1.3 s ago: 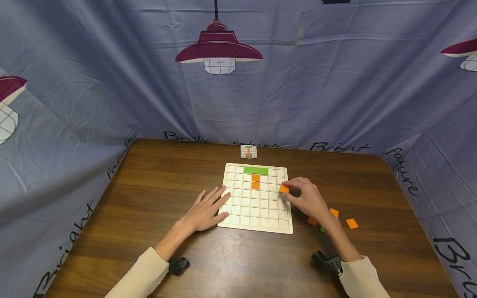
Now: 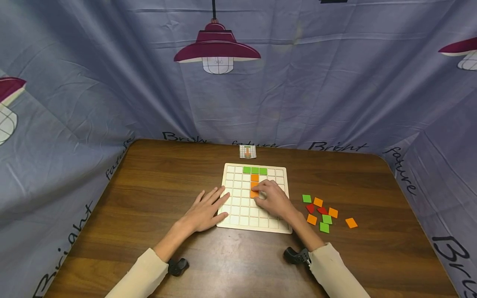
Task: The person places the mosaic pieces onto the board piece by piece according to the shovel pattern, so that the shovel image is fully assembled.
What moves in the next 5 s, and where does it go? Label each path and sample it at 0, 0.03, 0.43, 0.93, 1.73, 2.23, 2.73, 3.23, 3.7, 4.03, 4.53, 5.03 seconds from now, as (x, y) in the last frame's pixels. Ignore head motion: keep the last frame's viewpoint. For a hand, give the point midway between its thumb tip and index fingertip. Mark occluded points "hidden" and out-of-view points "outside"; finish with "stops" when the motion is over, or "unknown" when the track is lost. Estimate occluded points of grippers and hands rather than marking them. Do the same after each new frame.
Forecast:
orange square tile: (318, 202) (318, 202) (318, 202) (318, 202) (318, 202) (318, 202) (318, 201) (318, 201) (318, 200) (318, 200) (302, 197) (271, 201)
right hand: (258, 194) (258, 194) (258, 194) (258, 194) (289, 192) (321, 198) (325, 201) (324, 202) (324, 201) (324, 202) (307, 198) (275, 202)

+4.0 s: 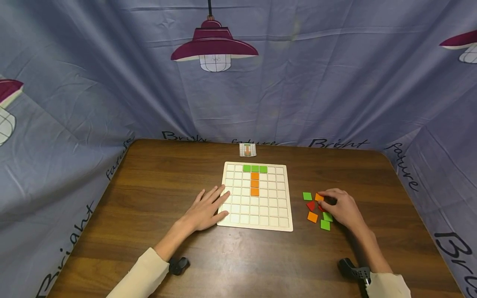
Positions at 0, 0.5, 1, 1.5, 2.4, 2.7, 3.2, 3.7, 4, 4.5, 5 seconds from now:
orange square tile: (319, 198) (303, 194) (271, 199) (256, 198) stops
orange square tile: (334, 210) (334, 210) (334, 210) (334, 210) (334, 210) (334, 210) (334, 210) (334, 210) (334, 210) (335, 210) (326, 200)
right hand: (325, 199) (308, 195) (275, 200) (260, 199) (259, 200) (267, 200) (303, 196) (340, 202) (344, 209) (343, 212) (334, 202)

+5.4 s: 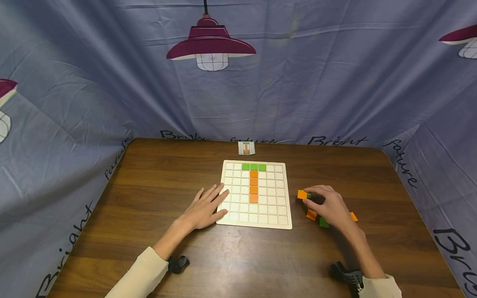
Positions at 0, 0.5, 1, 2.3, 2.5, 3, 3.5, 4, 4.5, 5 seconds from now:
orange square tile: (302, 195) (274, 197) (264, 198) stops
orange square tile: (354, 217) (354, 217) (354, 217) (354, 217) (354, 217) (354, 217) (351, 217) (351, 216) (350, 216) (327, 206)
right hand: (309, 197) (280, 199) (270, 200) (289, 195) (309, 195) (354, 208) (359, 219) (358, 220) (358, 220) (335, 210)

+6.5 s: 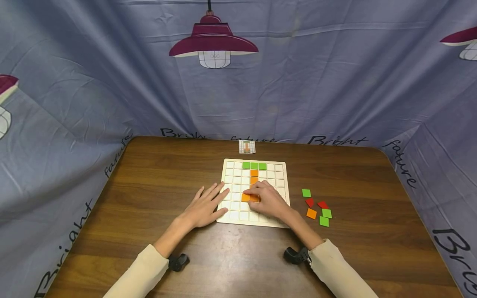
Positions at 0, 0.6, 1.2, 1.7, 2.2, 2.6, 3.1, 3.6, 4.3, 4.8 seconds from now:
green square tile: (306, 193) (306, 193) (306, 193) (306, 193) (306, 193) (306, 192) (306, 190) (305, 190) (273, 198) (261, 204)
right hand: (252, 198) (250, 197) (249, 197) (265, 195) (305, 192) (312, 191) (311, 190) (310, 191) (277, 200) (264, 206)

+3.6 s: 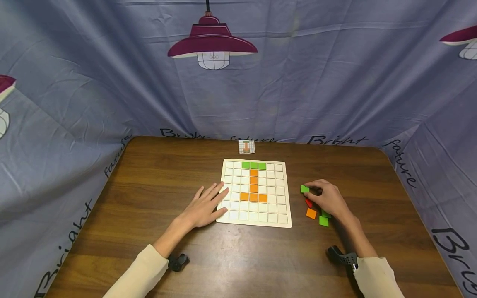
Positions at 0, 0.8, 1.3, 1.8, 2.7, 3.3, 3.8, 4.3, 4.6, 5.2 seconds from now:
green square tile: (305, 190) (272, 198) (261, 204) stops
orange square tile: (312, 214) (312, 214) (312, 214) (312, 214) (311, 213) (311, 212) (311, 212) (306, 208) (294, 204) (269, 204)
right hand: (309, 191) (276, 200) (264, 206) (266, 207) (281, 205) (315, 212) (317, 214) (311, 210) (298, 206) (273, 206)

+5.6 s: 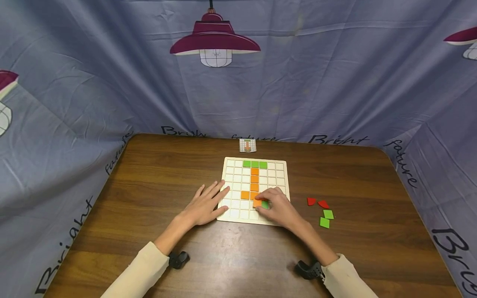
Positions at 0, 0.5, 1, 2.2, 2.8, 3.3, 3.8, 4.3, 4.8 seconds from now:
green square tile: (325, 223) (325, 223) (325, 223) (325, 223) (325, 221) (325, 222) (324, 223) (321, 226) (310, 222)
right hand: (261, 205) (258, 206) (260, 206) (324, 217) (332, 224) (331, 225) (330, 226) (327, 229) (316, 224)

